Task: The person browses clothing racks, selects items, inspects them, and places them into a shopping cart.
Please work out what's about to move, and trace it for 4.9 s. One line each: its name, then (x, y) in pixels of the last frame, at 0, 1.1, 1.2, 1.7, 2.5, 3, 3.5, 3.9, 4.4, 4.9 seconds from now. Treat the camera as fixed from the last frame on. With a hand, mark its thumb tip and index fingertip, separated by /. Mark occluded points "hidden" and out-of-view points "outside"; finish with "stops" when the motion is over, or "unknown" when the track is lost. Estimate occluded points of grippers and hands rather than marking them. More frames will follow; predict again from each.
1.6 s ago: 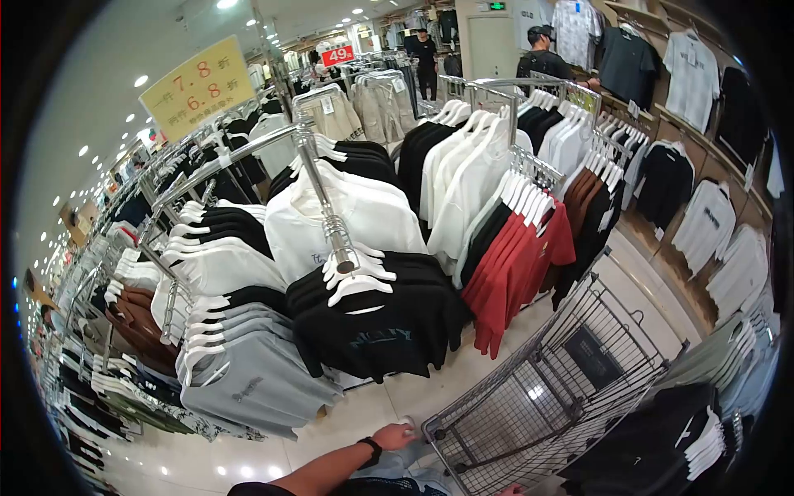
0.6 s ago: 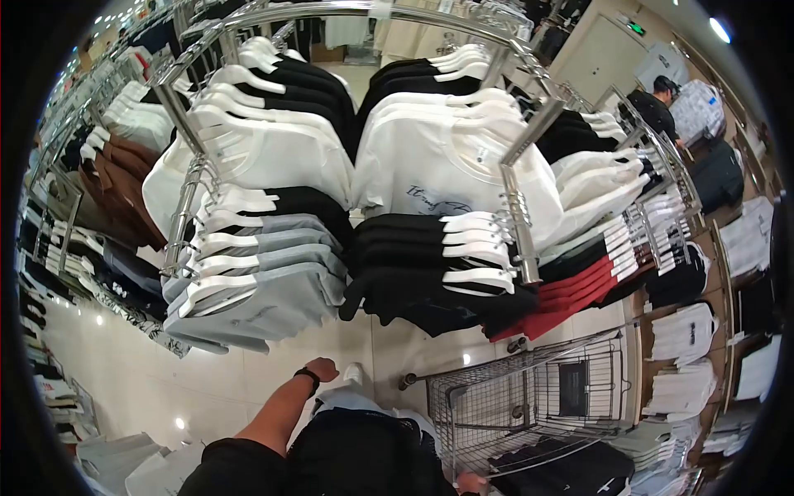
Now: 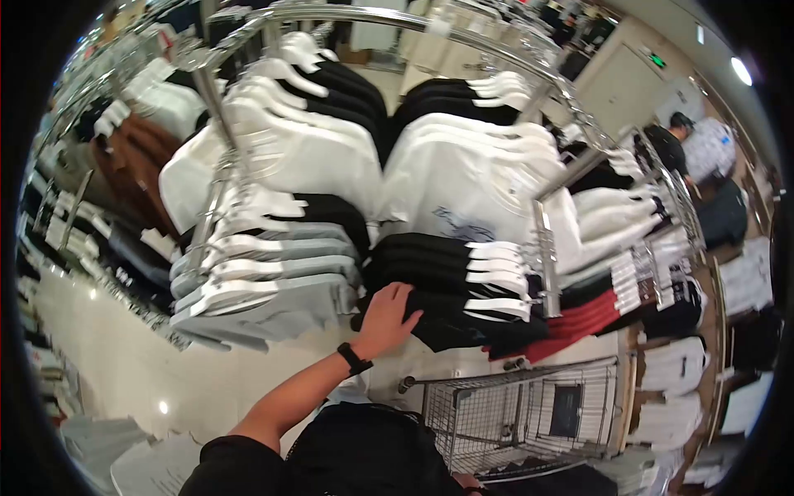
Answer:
metal shopping cart: (521, 419) (524, 412) (525, 412) (520, 418) (520, 420) (520, 420) (522, 418) (523, 418) (524, 416) (542, 408)
black T-shirt with teal lettering: (453, 325) (477, 345) (474, 343) (454, 346) (466, 346) (463, 343) (464, 342) (464, 342) (474, 336) (477, 330)
white plastic hanger: (499, 306) (502, 331) (498, 331) (486, 340) (489, 338) (486, 336) (488, 331) (488, 331) (486, 330) (469, 316)
left hand: (418, 309)/(411, 286) (444, 359)/(452, 339) (438, 359)/(447, 339) (419, 372)/(422, 354) (422, 366)/(425, 359) (418, 365)/(418, 359) (416, 355)/(413, 352) (415, 358)/(415, 353) (423, 353)/(423, 348) (420, 348)/(410, 346)
right hand: (455, 469)/(454, 481) (454, 468)/(473, 482) (452, 470)/(472, 480) (454, 468)/(456, 482) (452, 468)/(458, 476) (456, 466)/(459, 476) (454, 468)/(458, 474) (450, 468)/(455, 475) (459, 467)/(466, 473) (516, 368)/(527, 355)

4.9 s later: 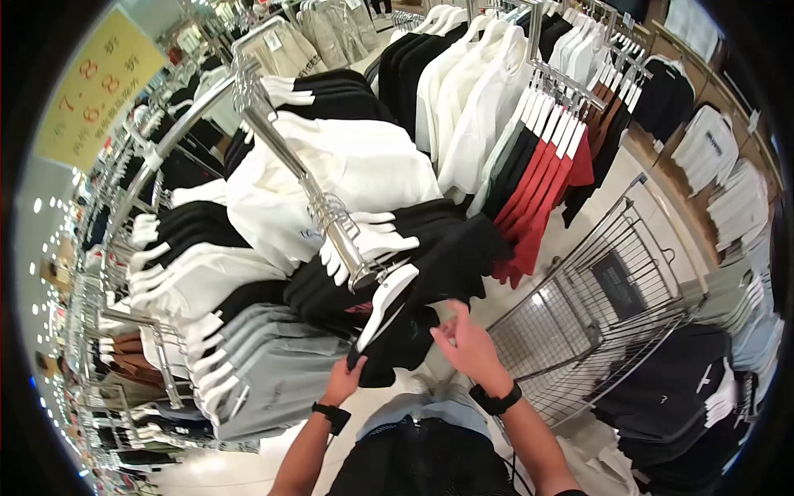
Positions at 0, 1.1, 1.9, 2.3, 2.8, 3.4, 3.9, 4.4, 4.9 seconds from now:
black T-shirt with teal lettering: (422, 298) (369, 314) (352, 336) (367, 353) (361, 369) (362, 370) (354, 366) (357, 363) (380, 369)
white plastic hanger: (388, 298) (370, 315) (351, 333) (360, 338) (357, 344) (361, 347) (352, 352) (350, 351) (350, 344)
left hand: (365, 355)/(362, 355) (346, 356)/(350, 350) (345, 369)/(336, 354) (332, 366)/(336, 359) (329, 374)/(340, 362) (335, 389)/(351, 371) (325, 387)/(339, 368) (331, 388)/(344, 371) (342, 377)/(350, 371)
right hand: (436, 330)/(448, 304) (378, 306)/(379, 273) (356, 315)/(372, 291) (362, 323)/(381, 291) (359, 325)/(377, 292) (363, 323)/(376, 292) (359, 324)/(373, 297) (355, 326)/(377, 295) (357, 329)/(384, 297)

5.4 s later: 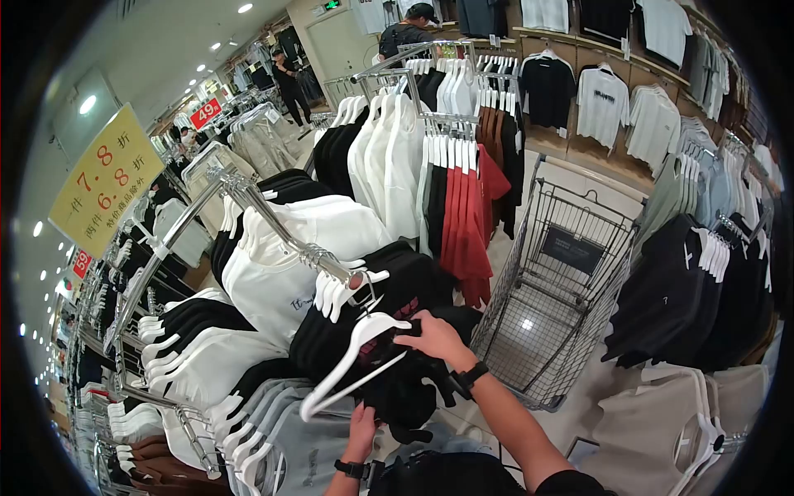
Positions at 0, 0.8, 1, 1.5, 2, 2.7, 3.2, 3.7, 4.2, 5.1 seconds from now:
black T-shirt with teal lettering: (407, 384) (442, 427) (454, 441) (480, 475) outside outside outside (615, 475) (599, 388) (609, 404)
white plastic hanger: (357, 353) (384, 305) stops
left hand: (370, 403)/(378, 398) (404, 429)/(412, 432) (419, 432)/(427, 435) (424, 460)/(438, 461) (427, 495)/(437, 493) outside outside (560, 486)/(614, 438) (538, 412)/(554, 395) (594, 421)/(606, 376)
right hand: (395, 336)/(418, 319) (473, 418)/(471, 423) (492, 446)/(489, 445) outside/(529, 495) outside outside outside (625, 495)/(639, 476) (680, 366)/(674, 376) (580, 433)/(587, 415)

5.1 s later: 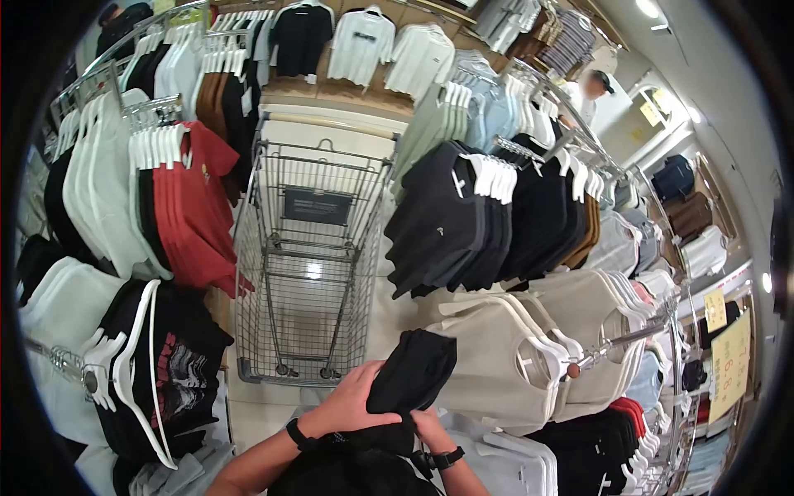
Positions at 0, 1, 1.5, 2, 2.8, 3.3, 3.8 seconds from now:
metal shopping cart: (310, 254) (310, 254) (313, 263) (313, 266) (312, 285) (316, 312) (322, 337)
black T-shirt with teal lettering: (409, 378) (301, 310) (313, 306) stops
left hand: (397, 414)/(386, 362) (288, 309)/(300, 305) (307, 376)/(297, 382) (302, 375)/(296, 383) (325, 442)/(320, 417) (331, 474)/(334, 454) (283, 495)/(280, 479)
right hand: (397, 410)/(394, 388) (343, 417)/(349, 408) (396, 437)/(402, 439) (399, 438)/(401, 436) (422, 493)/(425, 495) (363, 462)/(363, 444) (346, 490)/(350, 456)

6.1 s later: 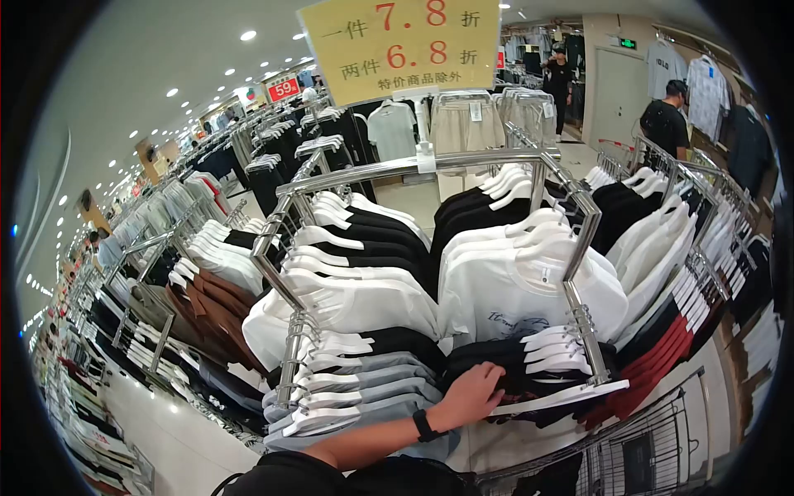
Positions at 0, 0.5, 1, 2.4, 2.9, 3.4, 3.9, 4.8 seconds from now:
metal shopping cart: hidden hidden (599, 475) (606, 482) (605, 484) (607, 486) (604, 492) (604, 494)
black red-graphic T-shirt on white hanger: (527, 391) (527, 391) (527, 391) (528, 403) (516, 393) (517, 400) stops

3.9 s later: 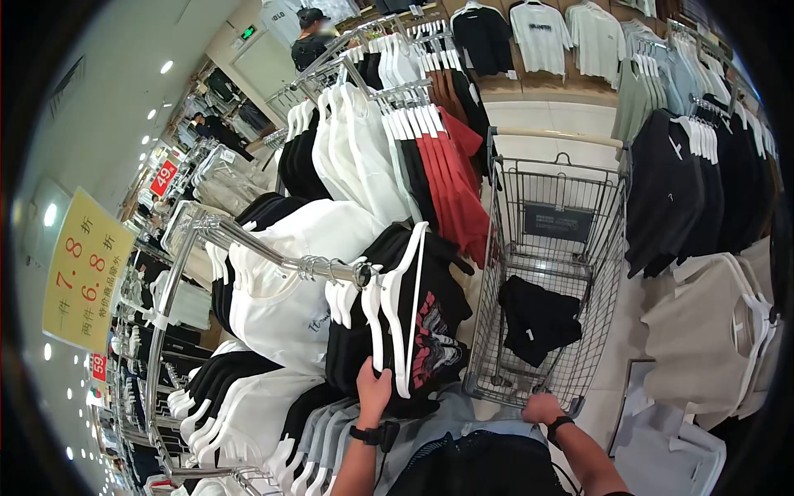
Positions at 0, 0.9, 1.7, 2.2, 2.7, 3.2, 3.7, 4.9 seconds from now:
metal shopping cart: (548, 275) (549, 277) (550, 276) (551, 279) (549, 288) (520, 333) (493, 386) (493, 386)
black red-graphic T-shirt on white hanger: (419, 329) (417, 337) (422, 341) (427, 363) (436, 398) (419, 450) outside outside
left hand: (386, 367)/(383, 364) (384, 373)/(386, 365) (388, 364)/(392, 354) (395, 391)/(398, 380) (403, 426)/(405, 415) (406, 472)/(406, 463) outside outside
right hand: (526, 409)/(533, 406) (527, 411)/(532, 408) (526, 410)/(532, 405) (527, 411)/(532, 407) (527, 410)/(534, 405) (504, 448)/(511, 420) (460, 487)/(453, 469) outside

